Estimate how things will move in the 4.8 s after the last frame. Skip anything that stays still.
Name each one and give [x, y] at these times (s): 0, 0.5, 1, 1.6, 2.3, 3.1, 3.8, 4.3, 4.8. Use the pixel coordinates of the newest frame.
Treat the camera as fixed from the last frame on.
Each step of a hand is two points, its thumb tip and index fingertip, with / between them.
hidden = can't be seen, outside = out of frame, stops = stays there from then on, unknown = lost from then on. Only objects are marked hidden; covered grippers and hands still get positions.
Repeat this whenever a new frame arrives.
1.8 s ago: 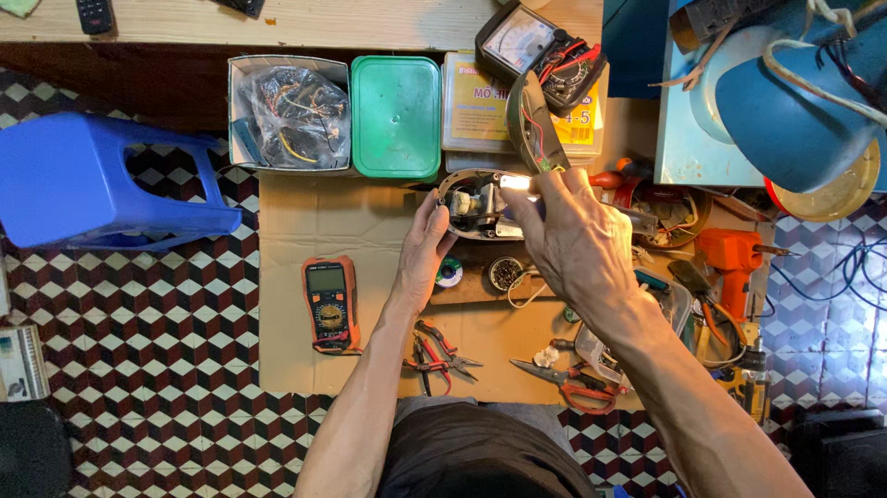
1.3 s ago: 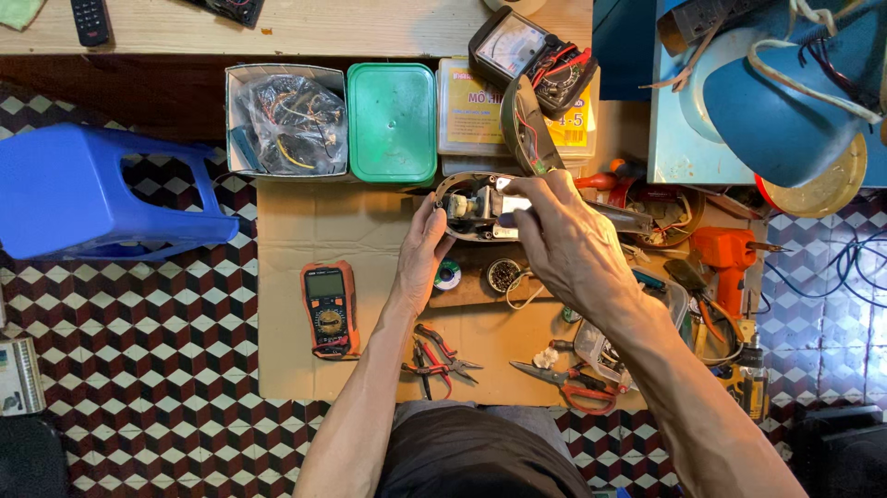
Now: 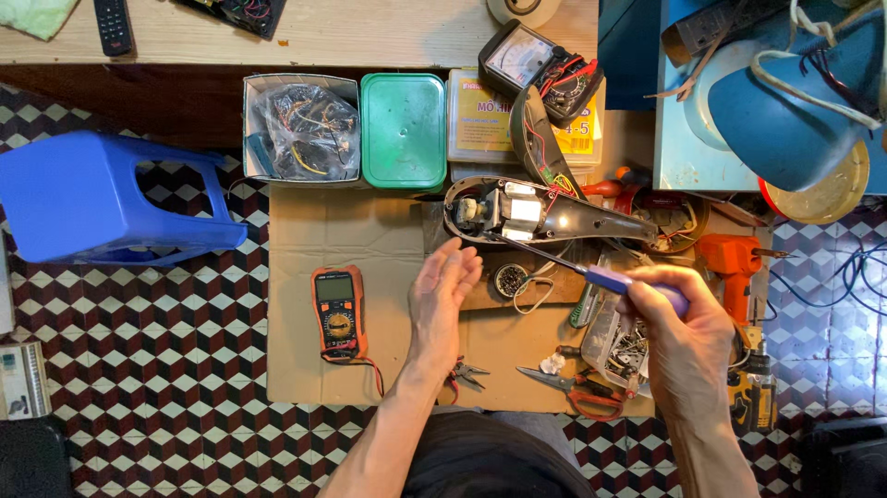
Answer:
purple-handled screwdriver: [599, 277] [640, 330] [682, 347] [754, 399] [704, 345] [683, 346] hidden hidden hidden
clear plastic box of screws: [624, 343] [624, 343] [624, 343] [624, 343] [624, 343] [645, 323] stops
left hand: [453, 256]/[459, 243] [579, 281]/[589, 259] [616, 279]/[618, 272] [584, 329]/[584, 325] [597, 365]/[583, 366] [597, 315]/[585, 319] [649, 334]/[630, 279] [634, 346]/[634, 326] [629, 343]/[627, 294]
right hand: [639, 289]/[636, 277] [697, 364]/[688, 355] [735, 376]/[716, 361] [763, 414]/[740, 391] [679, 347]/[689, 359] [670, 349]/[676, 350] [683, 348]/[658, 334] [707, 330]/[686, 312] [677, 343]/[653, 325]

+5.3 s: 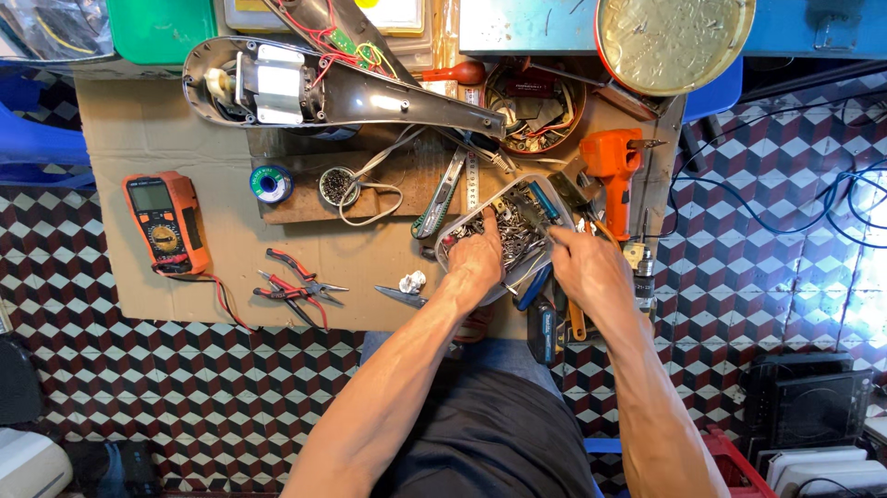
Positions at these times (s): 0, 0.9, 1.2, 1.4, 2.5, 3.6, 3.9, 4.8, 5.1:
purple-handled screwdriver: hidden hidden [548, 272] [546, 274] [560, 264] [534, 233] [530, 231] [587, 258] [602, 267]
left hand: [490, 249]/[484, 192] [492, 248]/[493, 195] [481, 247]/[470, 213] [481, 251]/[477, 248] [483, 284]/[487, 278] [503, 290]/[486, 249] [506, 289]/[489, 251] [486, 244]/[495, 235] [491, 246]/[502, 236]
right hand: [561, 245]/[551, 228] [541, 257]/[524, 245] [558, 277]/[540, 256] [550, 283]/[537, 256] [533, 246]/[524, 240] [506, 223]/[503, 225] [499, 214]/[496, 216] [574, 245]/[562, 244] [588, 253]/[572, 251]

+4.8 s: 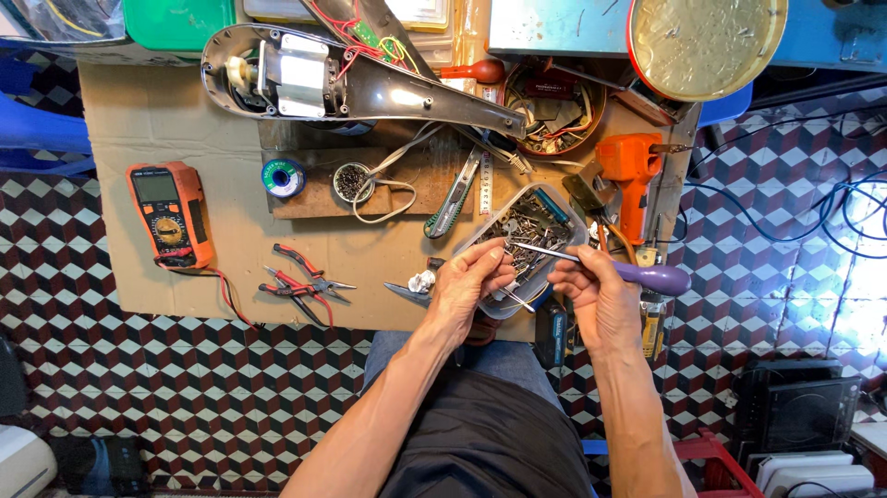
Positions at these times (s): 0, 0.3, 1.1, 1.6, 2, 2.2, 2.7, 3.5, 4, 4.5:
purple-handled screwdriver: [599, 264] [615, 274] [617, 289] [578, 258] [597, 265] [592, 311] [535, 405] outside outside outside
left hand: [498, 248]/[506, 238] [504, 250]/[514, 240] [507, 245]/[516, 241] [507, 242]/[522, 242] [491, 246]/[501, 252] [465, 263]/[471, 267] [471, 354]/[479, 355] [396, 460]/[392, 468] outside outside
right hand: [587, 251]/[573, 250] [602, 260]/[585, 257] [599, 270]/[585, 267] [549, 242]/[545, 238] [564, 256]/[557, 255] [566, 303]/[562, 307] [515, 392]/[516, 376] outside outside outside

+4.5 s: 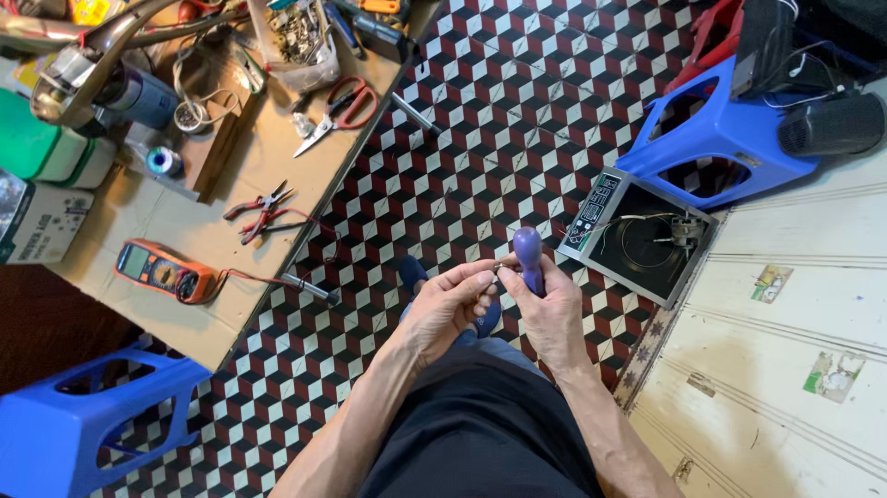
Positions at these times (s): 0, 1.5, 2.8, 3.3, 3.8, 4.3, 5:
purple-handled screwdriver: [532, 274] [456, 104] [491, 208] [520, 129] outside outside outside
left hand: [483, 275]/[497, 265] [422, 126]/[433, 137] [450, 169]/[448, 174] [343, 114]/[352, 120] [246, 9]/[262, 27] outside outside
right hand: [503, 273]/[503, 262] [436, 102]/[437, 108] [476, 207]/[473, 207] [503, 138]/[498, 146] outside/[328, 4] outside outside

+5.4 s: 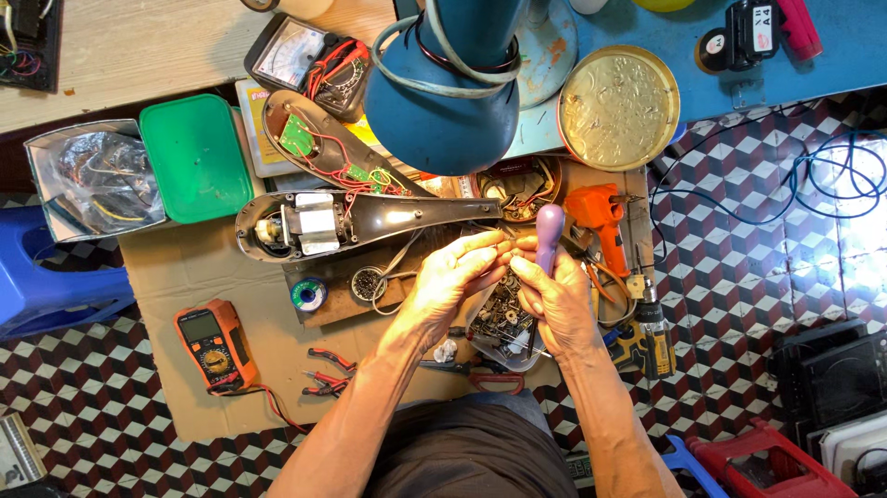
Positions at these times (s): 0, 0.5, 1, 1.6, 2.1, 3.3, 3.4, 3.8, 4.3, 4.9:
purple-handled screwdriver: [545, 263] [552, 266] [578, 291] [576, 370] [533, 382] [544, 339] [551, 338] [565, 340] [530, 327] [540, 338]
long thin metal rod: [510, 347] [510, 347] [510, 347] [510, 347] [510, 347] [509, 325] [513, 322] [527, 317] [533, 313] [541, 325]
left hand: [488, 250]/[499, 235] [488, 247]/[498, 250] [515, 298]/[516, 302] [479, 337]/[479, 326] [495, 374]/[496, 371] [508, 416]/[507, 403] [509, 417]/[508, 404] [509, 411]/[507, 399] [498, 401]/[494, 390] [487, 402]/[483, 392]
right hand: [519, 262]/[521, 247] [535, 262]/[530, 254] [561, 284]/[559, 275] [553, 366]/[551, 358] [514, 382]/[509, 386] [526, 334]/[526, 325] [532, 330]/[533, 321] [551, 332]/[552, 325] [512, 324]/[516, 314] [518, 332]/[523, 326]

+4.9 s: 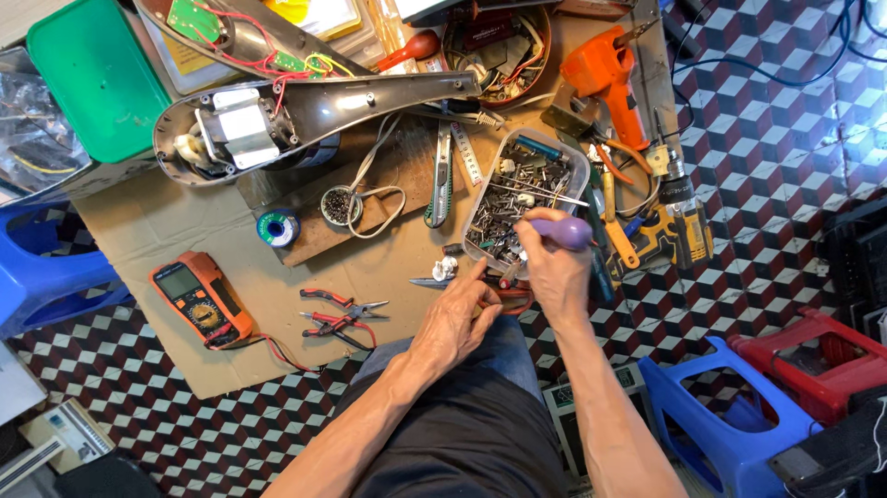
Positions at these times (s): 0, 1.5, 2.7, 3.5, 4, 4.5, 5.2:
purple-handled screwdriver: [546, 228] [564, 235] [564, 222] [570, 199] [582, 240] [463, 276] [433, 299]
left hand: [495, 311]/[490, 301] [493, 318]/[487, 310] [493, 318]/[486, 309] [488, 313]/[483, 303] [475, 272]/[470, 268] [441, 274]/[448, 269] [399, 298]/[404, 300]
right hand: [519, 226]/[525, 218] [541, 230]/[546, 227] [543, 217]/[550, 213] [553, 187]/[539, 190] [555, 223]/[552, 229] [471, 290]/[460, 263] [484, 203]/[477, 189]

